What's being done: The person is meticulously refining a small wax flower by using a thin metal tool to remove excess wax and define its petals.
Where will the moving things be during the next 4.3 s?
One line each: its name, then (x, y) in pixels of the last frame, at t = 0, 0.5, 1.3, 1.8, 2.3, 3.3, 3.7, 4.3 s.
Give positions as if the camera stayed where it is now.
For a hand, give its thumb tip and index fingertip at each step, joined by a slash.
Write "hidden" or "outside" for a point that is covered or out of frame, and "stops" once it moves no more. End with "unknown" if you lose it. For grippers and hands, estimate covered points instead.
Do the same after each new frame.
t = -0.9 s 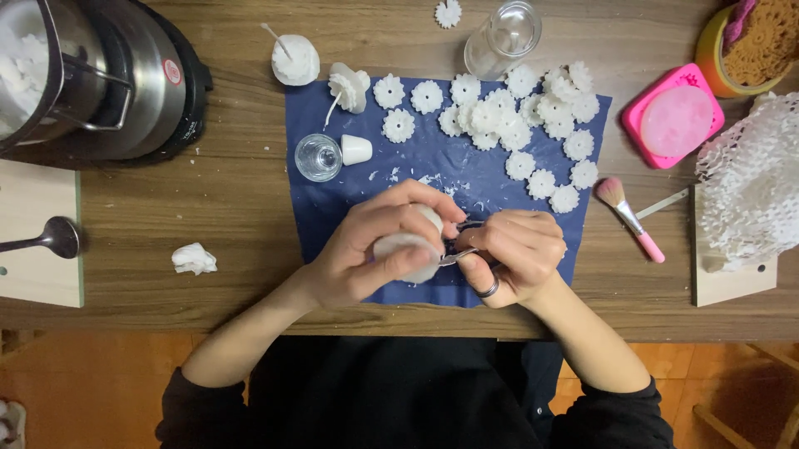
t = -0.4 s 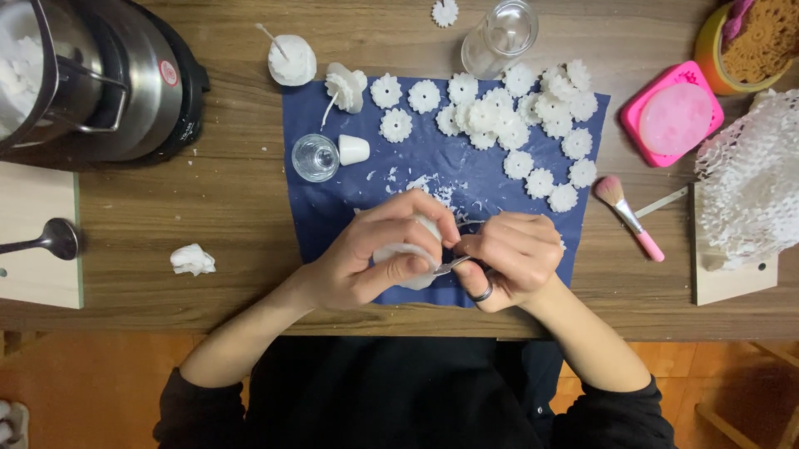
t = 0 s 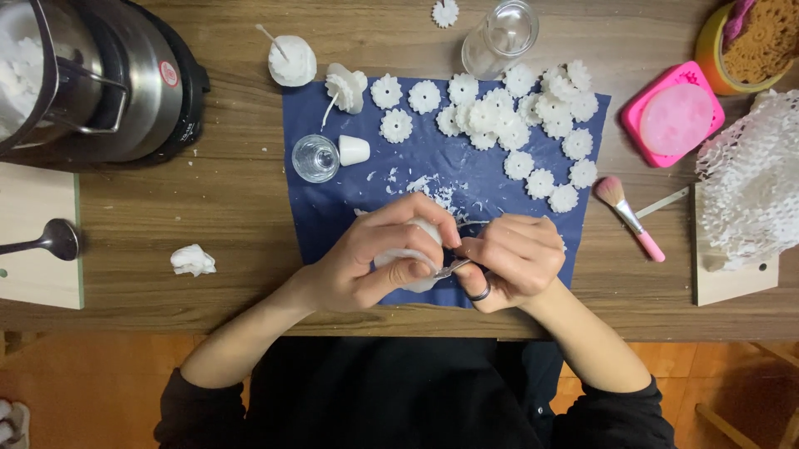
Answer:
left hand: (433, 263)/(438, 275) (435, 264)/(441, 276) (440, 275)/(444, 286) (442, 275)/(441, 285) (446, 275)/(438, 282) (431, 258)/(443, 264) (436, 265)/(443, 272) (441, 267)/(441, 273)

